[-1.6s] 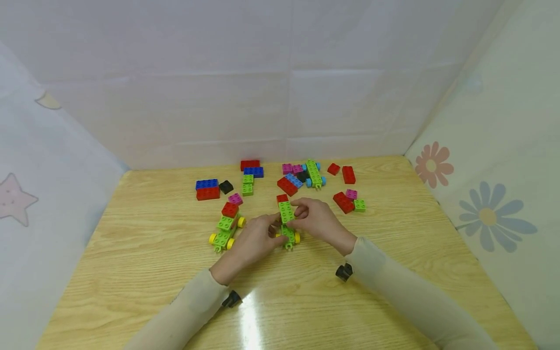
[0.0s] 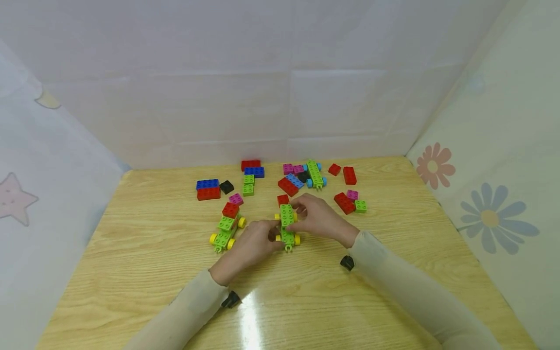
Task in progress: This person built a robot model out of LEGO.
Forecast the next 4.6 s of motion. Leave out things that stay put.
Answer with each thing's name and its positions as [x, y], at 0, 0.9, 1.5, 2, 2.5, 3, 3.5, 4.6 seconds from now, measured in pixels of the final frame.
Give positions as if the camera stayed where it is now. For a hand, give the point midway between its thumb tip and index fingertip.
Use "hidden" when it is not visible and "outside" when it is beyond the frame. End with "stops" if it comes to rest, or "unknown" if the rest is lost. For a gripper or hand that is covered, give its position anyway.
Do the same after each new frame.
right hand: [280, 217] [276, 218] [276, 213] [281, 208] [318, 188] [342, 184] [343, 184] [328, 167]

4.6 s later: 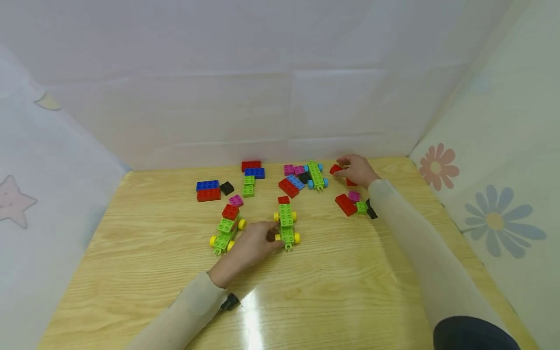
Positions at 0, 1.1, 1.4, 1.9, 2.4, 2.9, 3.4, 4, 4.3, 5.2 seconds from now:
small red square brick: [335, 169] [338, 167] [334, 169] [316, 180] [294, 195] [286, 204] stops
right hand: [329, 168] [329, 167] [326, 169] [307, 181] [285, 196] [276, 205] stops

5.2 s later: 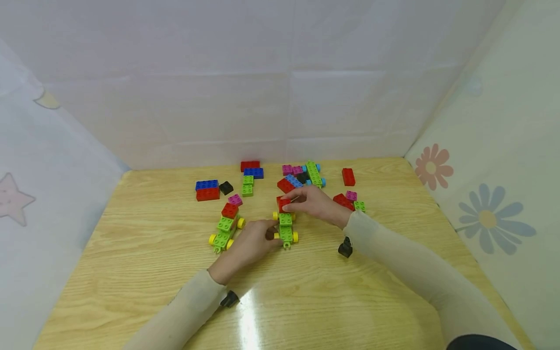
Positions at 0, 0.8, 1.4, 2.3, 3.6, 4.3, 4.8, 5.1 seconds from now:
green LEGO car base with yellow wheels: [285, 231] [280, 231] [272, 232] stops
lime green 2x4 brick: [285, 219] [280, 220] [272, 220] stops
small red square brick: [284, 205] [279, 206] [271, 206] stops
light blue 2x4 plate: [294, 181] [294, 181] [294, 181] [294, 181] [294, 181] [296, 184] [307, 194] [307, 196]
left hand: [275, 235] [269, 235] [261, 237] [261, 237] [258, 237] [260, 248] [263, 250] [264, 250]
right hand: [275, 205] [271, 205] [263, 206] [264, 205] [290, 181] [293, 187] [305, 196] [306, 199]

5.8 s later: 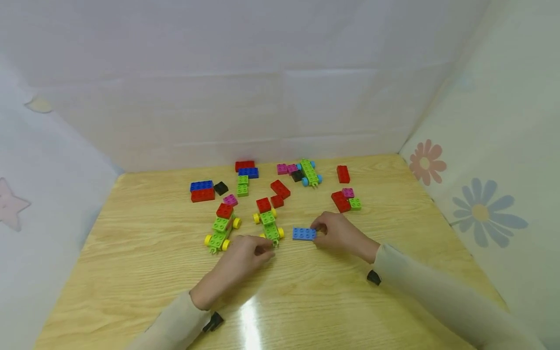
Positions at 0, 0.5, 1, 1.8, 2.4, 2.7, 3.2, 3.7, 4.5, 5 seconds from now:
light blue 2x4 plate: [304, 234] [294, 253] [289, 250] stops
red 2x4 brick: [340, 201] [340, 201] [340, 201] [340, 201] [340, 201] [340, 201] [336, 198] [332, 199] [327, 203] [315, 225]
right hand: [306, 236] [296, 255] [291, 251] [311, 214] [332, 196] [331, 197] [328, 200] [324, 201] [318, 206] [304, 226]

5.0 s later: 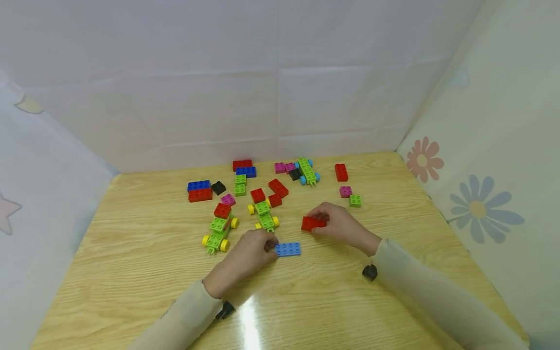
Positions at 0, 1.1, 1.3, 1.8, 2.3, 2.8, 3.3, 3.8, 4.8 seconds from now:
red 2x4 brick: [313, 224] [301, 244] [299, 245] [301, 245] [301, 245] [300, 244] [300, 244] [300, 244] [307, 244]
right hand: [303, 224] [289, 247] [288, 248] [289, 249] [290, 249] [290, 249] [287, 248] [287, 250] [294, 248]

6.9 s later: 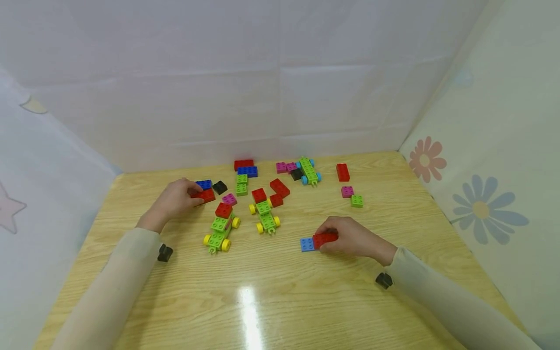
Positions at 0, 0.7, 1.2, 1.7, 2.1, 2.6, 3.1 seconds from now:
red 2x4 brick: [325, 239] [325, 239] [324, 239] [321, 238] [315, 239] [310, 240] [306, 242]
red 2x4 brick: [204, 196] [201, 197] [203, 182] [268, 224] [287, 241] stops
left hand: [196, 196] [194, 196] [197, 187] [260, 226] [281, 244] stops
right hand: [311, 243] [311, 243] [311, 242] [307, 242] [301, 243] [295, 242] [290, 245]

